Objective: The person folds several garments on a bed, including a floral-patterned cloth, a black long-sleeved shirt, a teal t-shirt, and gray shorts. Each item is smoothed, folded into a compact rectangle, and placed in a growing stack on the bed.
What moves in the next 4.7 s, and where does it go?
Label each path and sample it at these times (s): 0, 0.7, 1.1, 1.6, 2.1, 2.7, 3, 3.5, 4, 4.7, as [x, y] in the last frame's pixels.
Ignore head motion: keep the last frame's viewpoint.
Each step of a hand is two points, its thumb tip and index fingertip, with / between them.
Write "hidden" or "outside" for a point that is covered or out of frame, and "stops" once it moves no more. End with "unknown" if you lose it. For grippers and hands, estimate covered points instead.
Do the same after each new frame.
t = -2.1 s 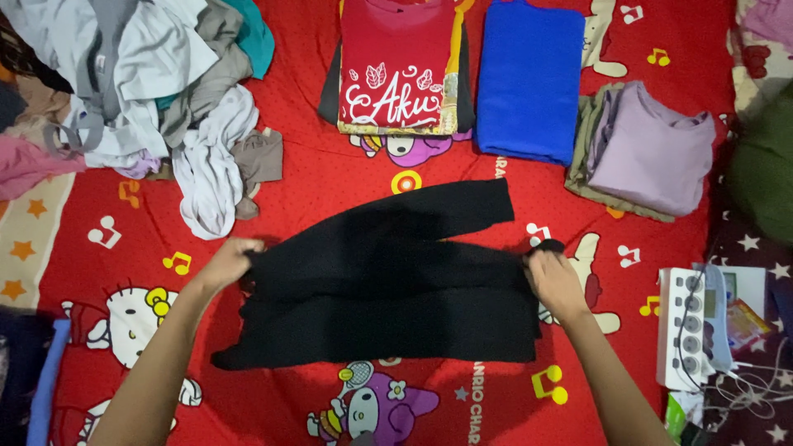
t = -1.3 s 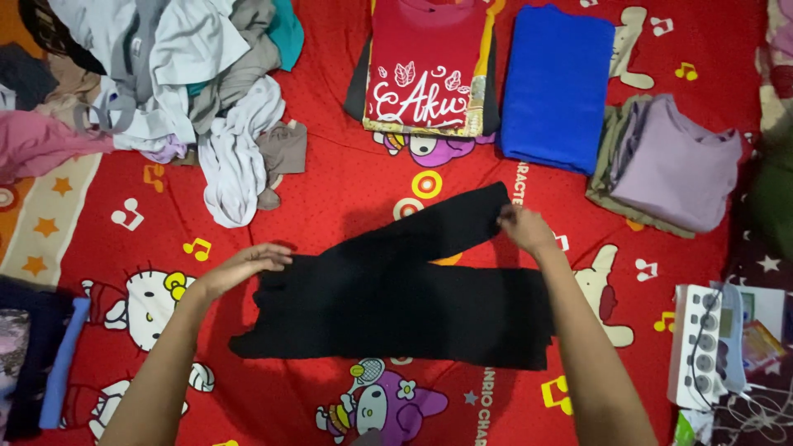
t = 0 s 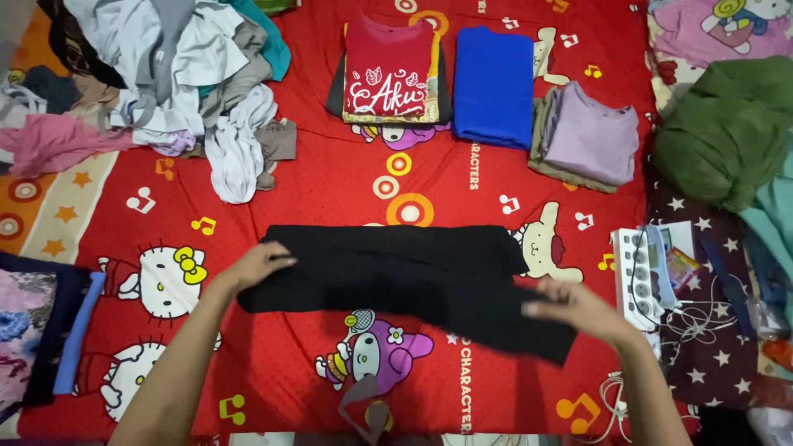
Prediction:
black long-sleeved shirt: [390, 275] [384, 276] [377, 279] [361, 267] [324, 260] [303, 260] [308, 264] [308, 264] [314, 264] [365, 171]
left hand: [293, 264]/[294, 260] [312, 246]/[294, 251] [416, 293]/[419, 259] [407, 301]/[398, 265] [365, 323]/[348, 302] [331, 265]/[328, 232] [320, 268]/[304, 228] [311, 261]/[300, 232] [336, 274]/[307, 252] [284, 209]/[326, 211]
right hand: [529, 311]/[544, 312] [511, 233]/[530, 232] [488, 267]/[508, 284] [428, 237]/[442, 235] [264, 255]/[296, 241] [327, 261]/[319, 233] [312, 263]/[303, 234] [310, 266]/[302, 235] [353, 260]/[371, 256] [333, 238]/[319, 205]

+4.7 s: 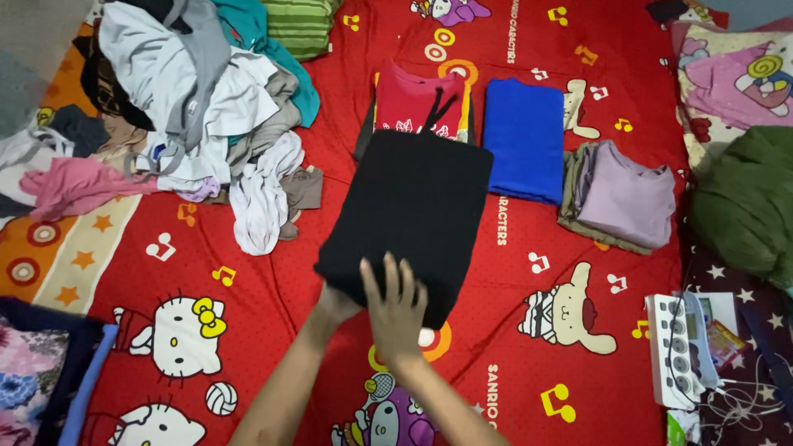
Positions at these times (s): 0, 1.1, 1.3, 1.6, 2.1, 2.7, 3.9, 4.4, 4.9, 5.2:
black long-sleeved shirt: [409, 223] [388, 295] [385, 296] [384, 300] [385, 331] [391, 379] [350, 77] [359, 95] [381, 102] [381, 102]
gray strappy top: [198, 81] [198, 81] [198, 81] [198, 81] [198, 81] [198, 81] [198, 81] [198, 81] [198, 81] [177, 50]
left hand: [321, 255]/[361, 255] [356, 267]/[348, 261] [364, 275]/[355, 276] [364, 276]/[342, 287] [353, 314]/[358, 311] [367, 385]/[361, 368] [298, 51]/[285, 57] [327, 130]/[321, 118] [293, 136]/[290, 121] [233, 151]/[239, 144]
right hand: [375, 293]/[366, 260] [428, 299]/[429, 293] [407, 301]/[417, 311] [405, 298]/[423, 310] [416, 342]/[410, 340] [431, 384]/[431, 362] [376, 65]/[392, 71] [365, 130]/[376, 121] [304, 109]/[312, 101] [230, 104]/[238, 91]

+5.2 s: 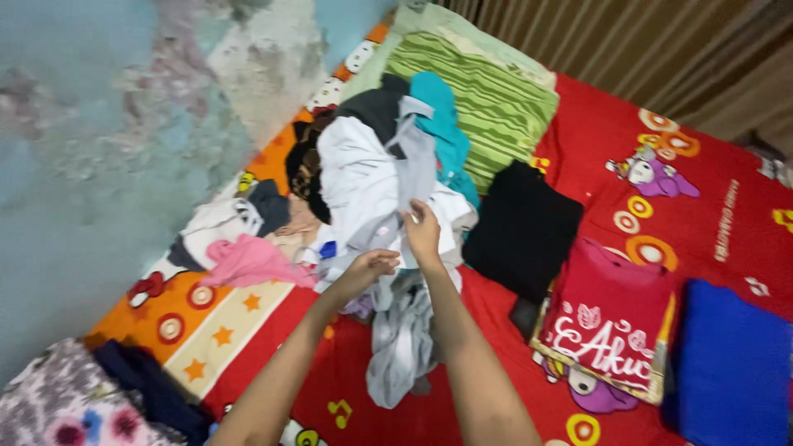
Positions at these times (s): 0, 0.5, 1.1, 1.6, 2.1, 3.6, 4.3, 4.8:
gray strappy top: [409, 186] [367, 200] [254, 246] stops
white shirt: [362, 192] [362, 192] [384, 216] [385, 225] [398, 288] [295, 318] [222, 392] [222, 392]
teal printed t-shirt: [442, 130] [442, 130] [442, 130] [442, 130] hidden [400, 249] [579, 253] [573, 390]
left hand: [391, 264]/[397, 254] [333, 275]/[335, 269] [356, 287]/[353, 285] [364, 287]/[357, 276] [383, 289]/[354, 248] [254, 256]/[241, 250] outside/[543, 362] outside
right hand: [402, 212]/[412, 201] [357, 196]/[363, 193] [417, 247]/[435, 248] [444, 201]/[448, 182] [458, 212]/[461, 186] [448, 272]/[441, 276] unknown

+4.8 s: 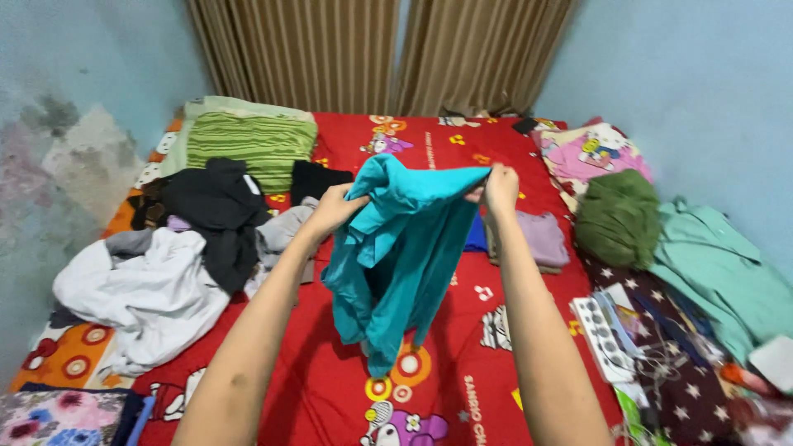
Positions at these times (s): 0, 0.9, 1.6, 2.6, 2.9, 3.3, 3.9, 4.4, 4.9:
teal printed t-shirt: [396, 248] [462, 322] [465, 286] [464, 260] [469, 266] [464, 223] [461, 176] [462, 171] [456, 181]
left hand: [371, 203]/[368, 199] [434, 299]/[442, 281] [386, 253]/[372, 237] [372, 185]/[353, 199] [370, 190]/[349, 185] [350, 98]/[337, 91] [315, 31]/[313, 29] [302, 36]/[304, 32] [305, 25]/[298, 30]
right hand: [498, 163]/[490, 168] [513, 275]/[505, 272] [571, 231]/[567, 222] [595, 205]/[617, 213] [615, 191]/[632, 200] [648, 120]/[657, 124] [651, 87]/[657, 93] [655, 82]/[659, 80] [646, 68]/[664, 71]

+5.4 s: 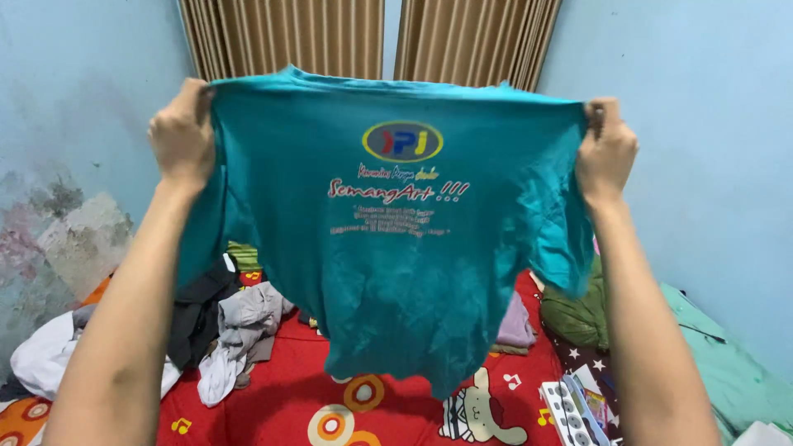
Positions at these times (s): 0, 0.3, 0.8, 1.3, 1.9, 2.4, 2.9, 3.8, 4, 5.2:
teal printed t-shirt: [396, 223] [397, 222] [400, 235] [409, 233] [408, 224] [421, 224] [401, 260] [401, 242] [405, 250] [562, 286]
left hand: [208, 91]/[207, 93] [217, 86]/[218, 88] [244, 109]/[233, 111] [247, 108]/[258, 107] [245, 76]/[236, 74] [237, 70]/[237, 71] [293, 148]/[290, 152] [255, 104]/[255, 112] [260, 99]/[257, 104] [434, 253]/[431, 242]
right hand: [595, 121]/[586, 110] [594, 120]/[585, 109] [591, 122]/[590, 124] [591, 146]/[582, 135] [611, 116]/[611, 119] [668, 94]/[661, 99] [553, 165]/[552, 165] [585, 122]/[590, 127] [599, 115]/[602, 120] unknown

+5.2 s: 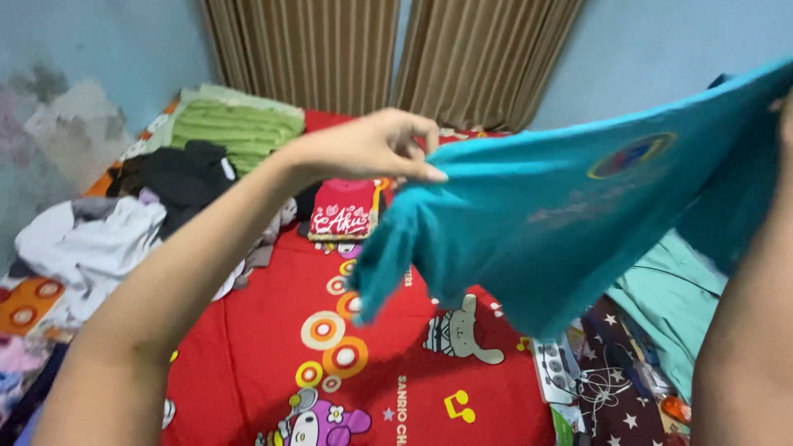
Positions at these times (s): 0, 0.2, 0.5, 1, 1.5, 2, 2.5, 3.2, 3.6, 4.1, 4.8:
teal printed t-shirt: [570, 223] [521, 248] [429, 295] [334, 332] [333, 354] [320, 351] [317, 352] [313, 352] [321, 355] [326, 355] [323, 366]
left hand: [435, 178]/[433, 166] [384, 260]/[377, 245] [309, 345]/[313, 335] [177, 432]/[166, 436] [165, 429]/[165, 436] [178, 429]/[144, 425] [351, 435]/[359, 410] outside/[331, 435] outside outside outside

